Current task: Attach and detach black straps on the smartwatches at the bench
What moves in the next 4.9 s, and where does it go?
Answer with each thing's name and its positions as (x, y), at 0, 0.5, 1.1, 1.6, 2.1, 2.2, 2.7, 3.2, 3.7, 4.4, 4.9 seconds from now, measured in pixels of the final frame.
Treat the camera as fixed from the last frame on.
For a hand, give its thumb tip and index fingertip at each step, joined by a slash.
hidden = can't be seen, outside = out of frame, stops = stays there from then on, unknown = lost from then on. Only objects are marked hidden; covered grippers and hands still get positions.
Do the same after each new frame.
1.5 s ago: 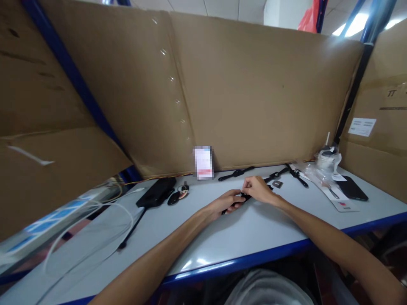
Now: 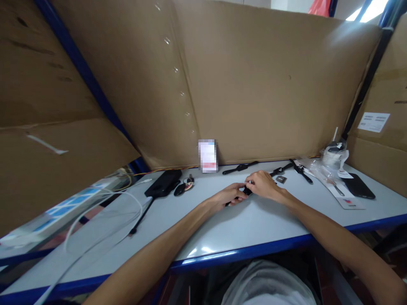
black smartwatch with strap: (246, 191) (246, 191) (246, 191) (247, 191) (246, 192) (245, 192) (247, 184) (248, 182) (271, 164) (273, 168) (273, 168)
left hand: (249, 198)/(250, 192) (249, 198)/(249, 192) (249, 198)/(250, 193) (249, 199)/(251, 191) (247, 199)/(250, 192) (247, 199)/(248, 193) (250, 193)/(248, 185) (250, 185)/(250, 182) (246, 181)/(246, 183) (249, 185)/(248, 191) (244, 180)/(245, 184)
right hand: (248, 183)/(246, 186) (249, 184)/(248, 188) (249, 185)/(249, 188) (247, 187)/(246, 186) (246, 186)/(248, 185) (248, 187)/(248, 185) (259, 166)/(260, 170) (257, 163)/(260, 171) (286, 153)/(286, 157) (285, 161)/(284, 161) (249, 168)/(252, 167)

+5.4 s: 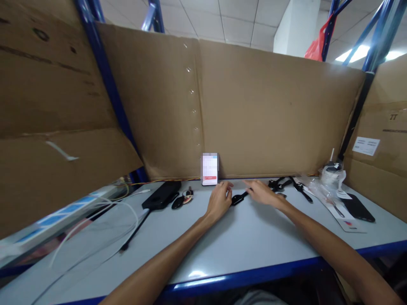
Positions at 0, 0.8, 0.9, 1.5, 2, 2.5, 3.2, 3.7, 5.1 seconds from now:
black smartwatch with strap: (237, 199) (241, 213) (243, 214) (247, 208) (243, 197) (243, 195) (244, 195) (249, 198) (248, 198)
small gray square watch part: (282, 196) (282, 196) (282, 196) (281, 196) (281, 195) (260, 195) (257, 204) (249, 196) (247, 195)
left hand: (230, 190)/(235, 188) (244, 215)/(237, 210) (245, 219)/(237, 213) (249, 210)/(240, 215) (247, 196)/(244, 202) (245, 193)/(244, 201) (243, 189)/(243, 202) (251, 200)/(247, 206) (250, 199)/(245, 206)
right hand: (246, 189)/(244, 187) (283, 199)/(287, 195) (282, 200)/(287, 196) (282, 201)/(285, 198) (282, 198)/(286, 196) (260, 194)/(266, 198) (253, 201)/(258, 204) (251, 200)/(253, 201) (250, 198)/(252, 202)

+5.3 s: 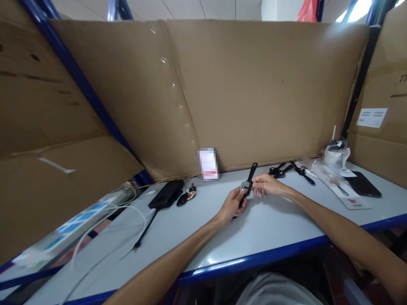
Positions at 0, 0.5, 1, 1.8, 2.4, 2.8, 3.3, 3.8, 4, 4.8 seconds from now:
small gray square watch part: (245, 186) (244, 186) (246, 187) (248, 195) hidden hidden hidden hidden hidden hidden
small black watch cover: (273, 186) (273, 186) (269, 181) (254, 191) (252, 190) (248, 187) (251, 189) hidden hidden hidden
right hand: (251, 186)/(253, 191) (283, 183)/(284, 185) (273, 190)/(275, 187) (253, 187)/(248, 188) (255, 176)/(252, 178) (278, 190)/(276, 188) (276, 193)/(276, 194) (250, 185)/(251, 187) stops

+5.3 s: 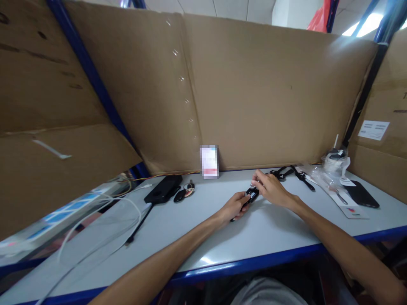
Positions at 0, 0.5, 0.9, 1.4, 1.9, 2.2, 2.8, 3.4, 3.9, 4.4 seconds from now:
right hand: (252, 182)/(252, 184) (251, 189)/(251, 191) (253, 193)/(249, 195) (251, 192)/(251, 193) (248, 189)/(249, 191) (250, 192)/(247, 193) (251, 190)/(253, 197) (248, 190)/(253, 197) (249, 190)/(255, 198) (248, 192)/(250, 197)

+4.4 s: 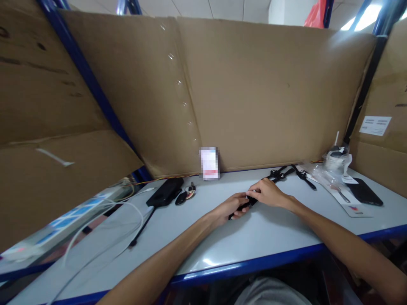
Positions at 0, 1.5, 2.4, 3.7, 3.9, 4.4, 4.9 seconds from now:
black smartwatch with strap: (251, 200) (252, 198) (249, 198) (253, 203) (252, 202) (250, 200) (248, 188)
left hand: (251, 201)/(251, 201) (250, 200)/(250, 199) (250, 200)/(251, 199) (253, 204)/(257, 201) (252, 203)/(255, 202) (253, 201)/(254, 201) (252, 192)/(249, 190)
right hand: (248, 192)/(251, 198) (260, 188)/(257, 192) (251, 191)/(244, 194) (253, 200)/(251, 197) (250, 198)/(251, 195) (250, 195)/(253, 196) (265, 168)/(266, 174)

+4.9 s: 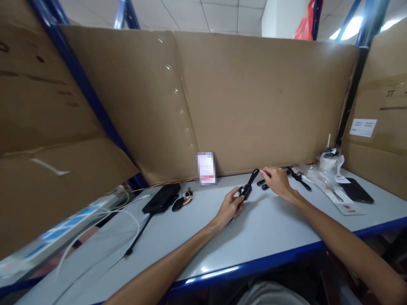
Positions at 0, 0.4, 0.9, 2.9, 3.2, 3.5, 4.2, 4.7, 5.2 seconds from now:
black smartwatch with strap: (245, 191) (249, 197) (244, 201) (247, 206) (243, 196) (236, 190) (243, 181) stops
black smartwatch with strap: (297, 176) (297, 176) (297, 176) (300, 176) (294, 178) (291, 178) (288, 177) (290, 180) (290, 180)
left hand: (248, 194)/(246, 193) (244, 188)/(250, 197) (242, 192)/(235, 206) (248, 217)/(252, 212) (238, 203)/(244, 190) (232, 194)/(230, 187) (228, 194)/(233, 187) (233, 194)/(234, 190) (234, 194)/(234, 191)
right hand: (261, 171)/(262, 177) (268, 167)/(268, 173) (255, 199)/(260, 203) (295, 177)/(296, 174) (292, 178)/(292, 175) (289, 178)/(288, 175) (281, 173)/(285, 172) (275, 175)/(275, 171) (264, 184)/(264, 180)

